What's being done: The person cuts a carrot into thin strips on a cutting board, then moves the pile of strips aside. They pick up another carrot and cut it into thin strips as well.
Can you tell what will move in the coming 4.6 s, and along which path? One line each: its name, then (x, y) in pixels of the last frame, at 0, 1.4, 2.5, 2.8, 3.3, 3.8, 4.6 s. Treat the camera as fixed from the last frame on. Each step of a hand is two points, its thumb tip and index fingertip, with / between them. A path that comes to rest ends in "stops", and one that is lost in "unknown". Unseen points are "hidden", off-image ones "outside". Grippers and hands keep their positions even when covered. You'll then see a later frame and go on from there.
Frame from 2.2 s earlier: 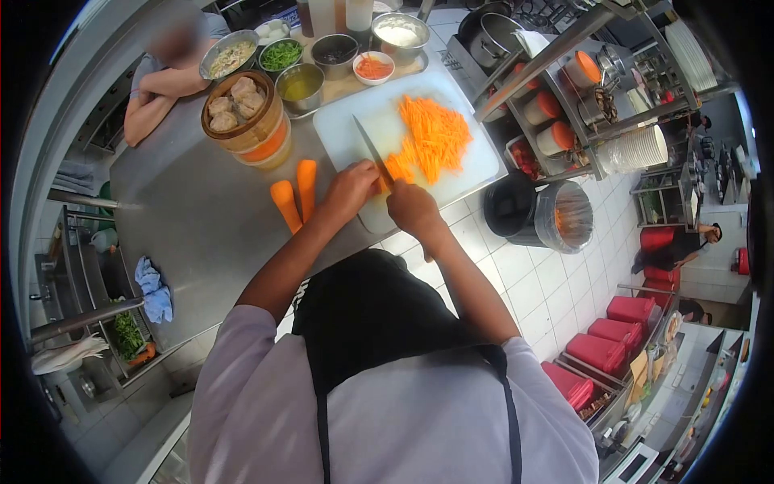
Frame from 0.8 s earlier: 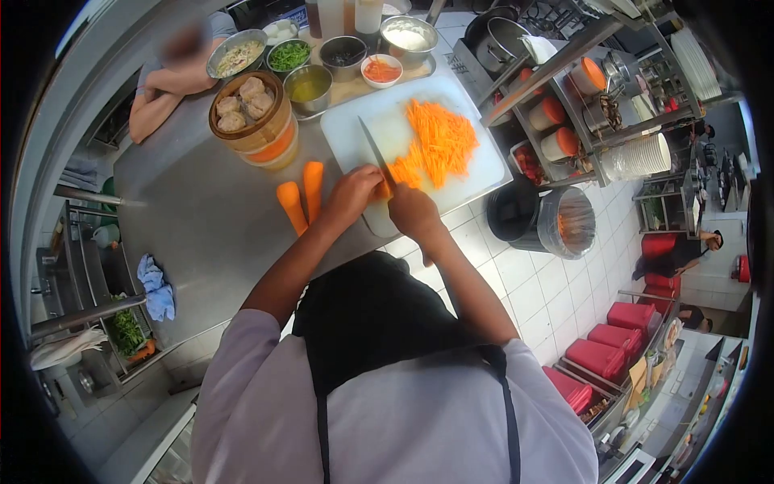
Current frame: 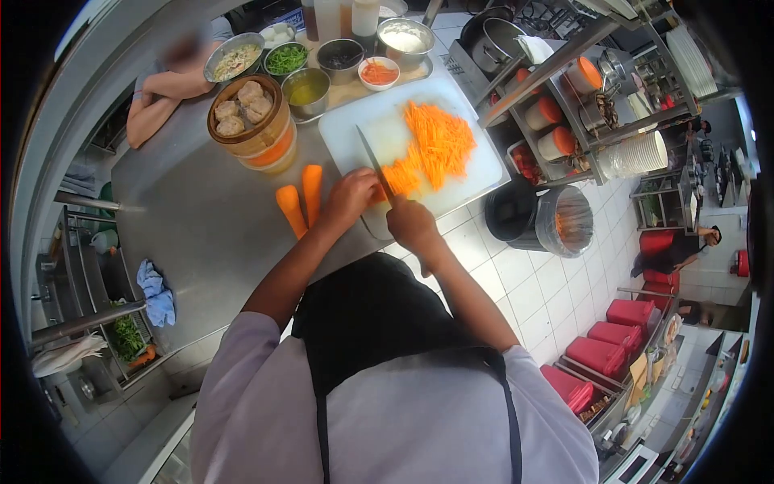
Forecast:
stack of carrot slices: (379, 192) (376, 195) (374, 199) (372, 200) (369, 204) stops

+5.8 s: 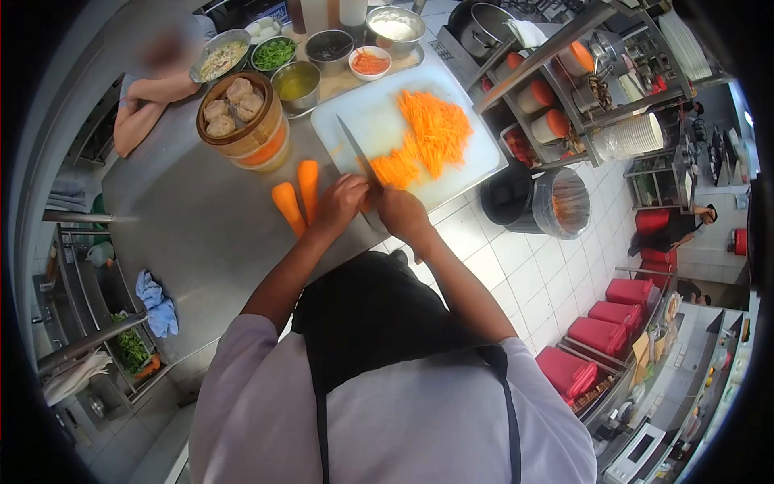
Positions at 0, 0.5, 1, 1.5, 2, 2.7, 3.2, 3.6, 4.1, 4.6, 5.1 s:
chef's knife with yellow handle: (366, 167) (366, 164) (383, 178) (389, 176) (392, 168) (388, 165) (384, 165) (385, 171) (380, 168) (380, 171) (400, 142)
stack of carrot slices: (364, 203) (366, 204) (366, 206) (369, 196) (391, 188) (395, 193) (393, 191) (389, 187) (387, 189) (385, 190) hidden
left hand: (362, 194)/(366, 187) (368, 193)/(372, 187) (351, 172)/(349, 163) (371, 206)/(368, 193) (390, 189)/(390, 186) (390, 192)/(393, 188) (389, 190)/(391, 189) (383, 193)/(385, 190) (381, 197)/(381, 195) (382, 197)/(380, 196) (387, 197)/(390, 187)
right hand: (379, 204)/(387, 200) (383, 198)/(392, 197) (398, 210)/(407, 211) (407, 203)/(414, 203) (406, 207)/(414, 203) (407, 204)/(409, 202) (401, 203)/(405, 197) (401, 204)/(405, 199) (395, 201)/(402, 199) (398, 208)/(403, 203) (415, 179)/(425, 176)

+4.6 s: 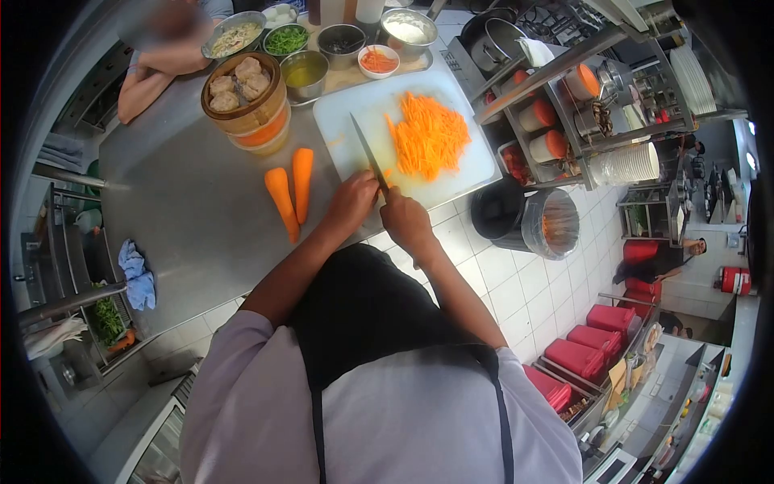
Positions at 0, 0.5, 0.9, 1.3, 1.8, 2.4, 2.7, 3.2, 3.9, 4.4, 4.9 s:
chef's knife with yellow handle: (375, 167) (398, 140) (377, 189) (397, 171) (412, 143) (463, 156) (429, 147) (476, 181) (427, 218) (401, 194) (423, 152)
pile of thin carrot strips: (428, 134) (433, 132) (435, 138) (436, 137) (444, 129) (444, 137) (452, 129) (441, 133) (433, 135) (433, 135) (436, 126)
left hand: (373, 193)/(372, 192) (378, 193)/(383, 184) (356, 188)/(361, 176) (360, 200)/(364, 188) (395, 190)/(416, 169) (399, 122)/(415, 92) (437, 186)/(468, 178) (413, 145)/(440, 132) (332, 148)/(334, 137) (352, 118)/(355, 112) (327, 169)/(330, 162)
right hand: (388, 206)/(394, 201) (408, 179)/(418, 177) (399, 222)/(407, 218) (423, 191)/(430, 185) (430, 172)/(430, 171) (476, 198)/(481, 192) (466, 200)/(471, 196) (498, 217)/(507, 213) (460, 244)/(464, 239) (431, 219)/(436, 214) (448, 177)/(455, 172)

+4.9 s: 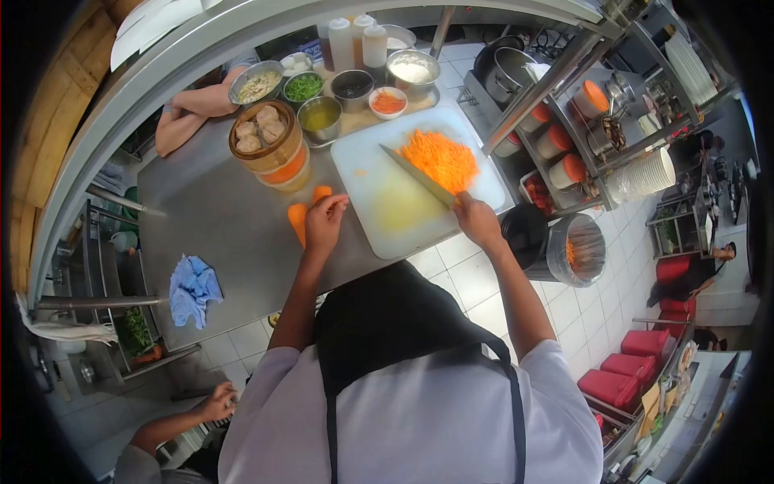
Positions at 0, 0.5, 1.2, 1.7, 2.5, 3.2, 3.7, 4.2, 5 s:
chef's knife with yellow handle: (429, 185) (429, 175) (449, 193) (450, 184) (445, 187) (450, 204) (476, 218) (469, 277) (479, 275)
left hand: (341, 204)/(344, 197) (343, 213)/(346, 206) (340, 225)/(346, 219) (327, 237)/(331, 231) (322, 241)/(326, 235) (382, 236)/(393, 223) (425, 167)/(449, 154) (425, 156)/(428, 150) (289, 193)/(285, 182)
right hand: (454, 207)/(461, 203) (446, 202)/(454, 200) (475, 215)/(478, 212) (474, 207)/(480, 204) (463, 210)/(469, 209) (466, 238)/(478, 229) (491, 251)/(502, 244) (468, 311)/(474, 310) (468, 304)/(466, 308)

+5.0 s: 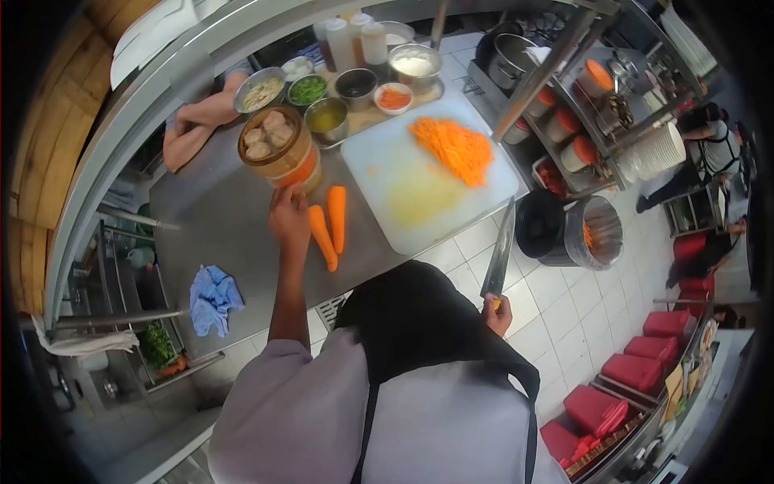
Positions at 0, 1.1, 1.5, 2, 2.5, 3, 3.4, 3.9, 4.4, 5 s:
chef's knife with yellow handle: (498, 264) (470, 250) (469, 255) (474, 254) (475, 244) (470, 239) (529, 261) (547, 284) (552, 288) (543, 310)
whole peeled carrot: (337, 217) (399, 199) (411, 215) (407, 204) (407, 210) (404, 208) (400, 209) (400, 209) (400, 209) hidden
left hand: (302, 195)/(298, 185) (388, 193)/(374, 195) (404, 221)/(399, 207) (413, 208)/(413, 199) (427, 212)/(436, 198) (427, 209)/(433, 194) (462, 189)/(459, 186) (472, 221)/(470, 214) (477, 227)/(475, 225) (703, 307)/(720, 306)
right hand: (489, 294)/(488, 298) (484, 281)/(487, 278) (483, 285)/(488, 280) (487, 285)/(491, 276) (487, 282)/(493, 264) (482, 276)/(488, 255) (522, 297)/(532, 286) (535, 314)/(545, 306) (536, 320)/(544, 314) (524, 336)/(533, 331)

